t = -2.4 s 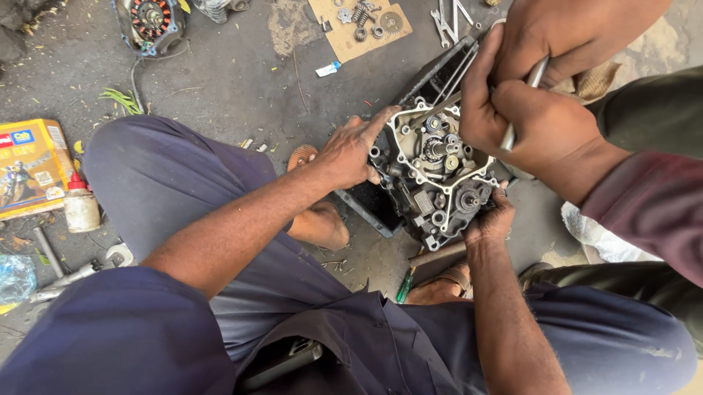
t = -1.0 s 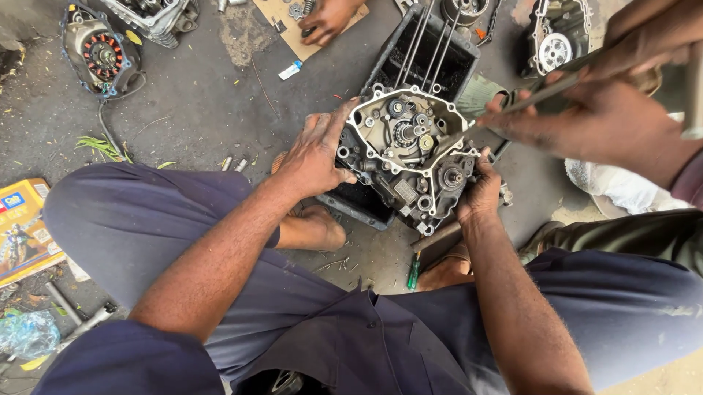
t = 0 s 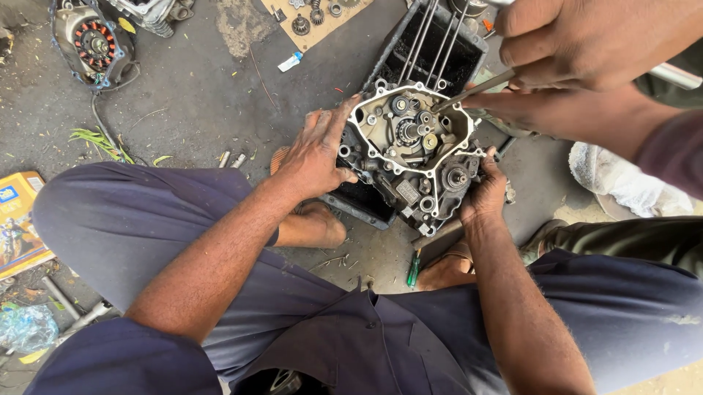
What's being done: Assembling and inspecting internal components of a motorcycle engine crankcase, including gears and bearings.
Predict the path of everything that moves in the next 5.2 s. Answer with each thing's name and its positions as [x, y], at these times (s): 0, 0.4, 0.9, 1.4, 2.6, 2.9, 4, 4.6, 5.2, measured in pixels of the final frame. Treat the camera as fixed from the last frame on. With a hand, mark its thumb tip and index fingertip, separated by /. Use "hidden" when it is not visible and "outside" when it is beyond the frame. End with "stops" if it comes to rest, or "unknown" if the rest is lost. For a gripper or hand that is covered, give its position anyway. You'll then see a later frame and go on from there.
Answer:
motorcycle engine crankcase: [411, 151] [412, 153] [412, 154] [417, 151] [417, 133] stops
left hand: [354, 183]/[354, 95] [354, 184]/[355, 100] [353, 186]/[351, 101] [361, 189]/[355, 107] [397, 181]/[439, 130] [401, 182]/[445, 128] [397, 189]/[427, 124] [397, 189]/[420, 122] [396, 188]/[418, 116]
right hand: [490, 152]/[471, 147] [491, 153]/[474, 149] [496, 149]/[477, 148] [503, 136]/[478, 136] [473, 139]/[473, 142] [475, 140]/[475, 142] [479, 149]/[476, 157] [479, 150]/[490, 144] [485, 149]/[456, 138]

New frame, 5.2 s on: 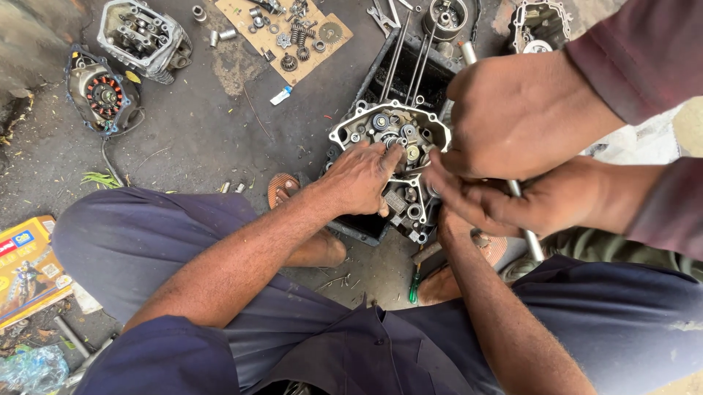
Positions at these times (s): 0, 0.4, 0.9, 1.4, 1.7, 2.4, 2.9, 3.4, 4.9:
grey cloth rag: hidden hidden [471, 212] [391, 258] [478, 241] [568, 207] [589, 204] [565, 203] hidden
left hand: [383, 217]/[396, 148] [384, 210]/[396, 141] [394, 166]/[405, 125] [418, 241]/[430, 216] [490, 291]/[483, 218] [402, 164]/[399, 156] [411, 161]/[395, 147] [453, 181]/[423, 188] [431, 259]/[430, 246]
right hand: [465, 173]/[435, 165] [453, 177]/[446, 172] [488, 193]/[484, 194] [480, 268]/[392, 263] [479, 221]/[488, 198] [556, 190]/[561, 174] [574, 186]/[573, 170] [558, 179]/[570, 164] [432, 151]/[422, 132]

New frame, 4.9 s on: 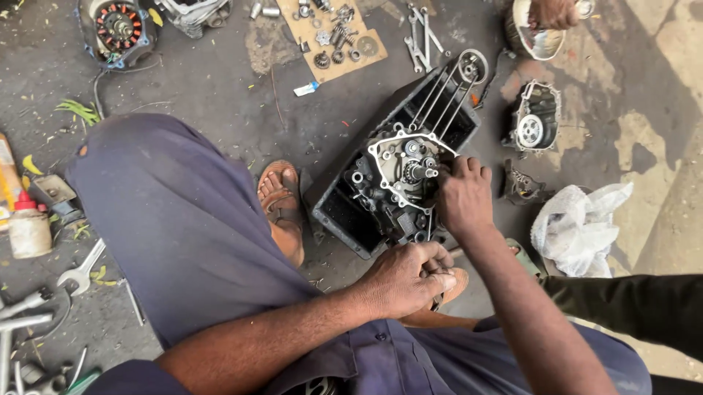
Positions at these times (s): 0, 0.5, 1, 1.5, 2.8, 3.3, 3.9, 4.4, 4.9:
motorcycle engine crankcase: [409, 182] [409, 182] [409, 182] [409, 182] [409, 182] [409, 182] [409, 182] [408, 205] [398, 215]
grey cloth rag: hidden hidden hidden [446, 141] [435, 234] [442, 256] [450, 242] [462, 260] [462, 260]
left hand: [450, 282]/[444, 271] [445, 285]/[440, 271] [438, 310]/[427, 296] [437, 322]/[416, 304] [448, 256]/[439, 195] [471, 308]/[443, 231] [478, 159]/[475, 116] [464, 137]/[450, 112] [451, 155]/[421, 118]
right hand: [448, 186]/[444, 167] [437, 199]/[424, 185] [410, 182]/[403, 162] [449, 149]/[435, 152] [458, 228]/[419, 205] [450, 250]/[449, 233] [472, 237]/[459, 235] [479, 234]/[436, 216] [473, 235]/[431, 217]

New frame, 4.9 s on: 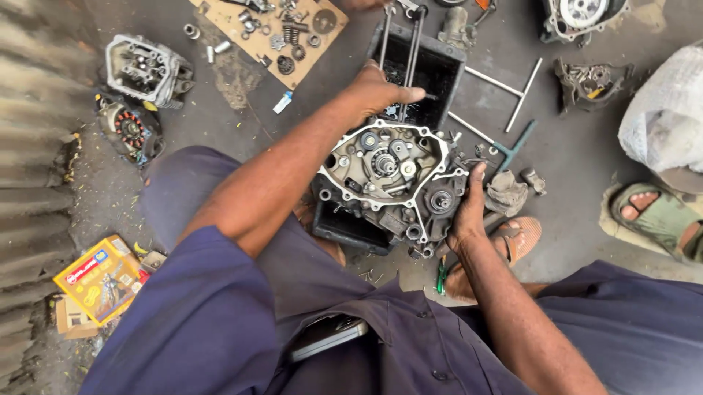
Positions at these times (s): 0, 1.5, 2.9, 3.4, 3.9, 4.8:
motorcycle engine crankcase: [392, 181] [401, 202] [409, 205] [432, 186] [426, 165] [428, 157]
left hand: [420, 93]/[381, 70] [440, 54]/[445, 57] [527, 82]/[496, 125] [415, 161]/[408, 139] [394, 162]/[399, 157] [403, 146]/[404, 136]
right hand: [484, 167]/[441, 165] [458, 262]/[480, 232] [407, 231]/[416, 241] [446, 197]/[436, 202] [434, 158]/[425, 166] [441, 137]/[426, 149]

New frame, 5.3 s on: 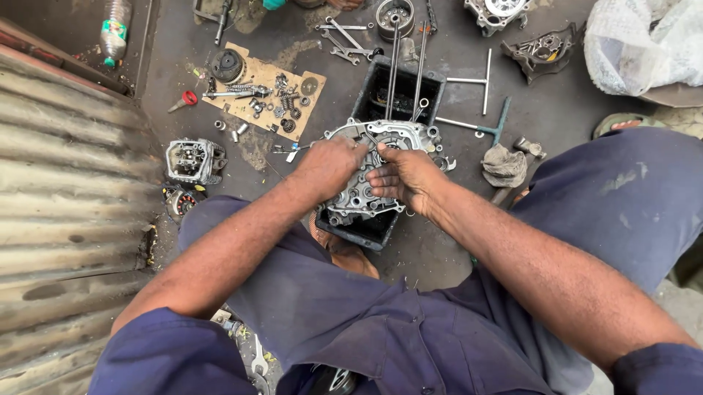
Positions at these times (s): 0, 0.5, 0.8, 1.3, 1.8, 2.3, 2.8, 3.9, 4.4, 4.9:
left hand: [353, 164]/[349, 155] [352, 164]/[350, 154] [358, 159]/[342, 159] [351, 161]/[344, 156] [348, 159]/[343, 155] [323, 150]/[327, 157] [324, 132]/[334, 134] [305, 158]/[313, 156] [310, 165]/[315, 157] [309, 177]/[314, 174]
right hand: [381, 144]/[377, 159] [381, 142]/[377, 158] [382, 142]/[377, 158] [383, 141]/[380, 157] [383, 139]/[379, 159] [425, 151]/[439, 151] [430, 148]/[420, 150] [406, 123]/[401, 132] [404, 128]/[404, 125] [404, 121]/[418, 112]

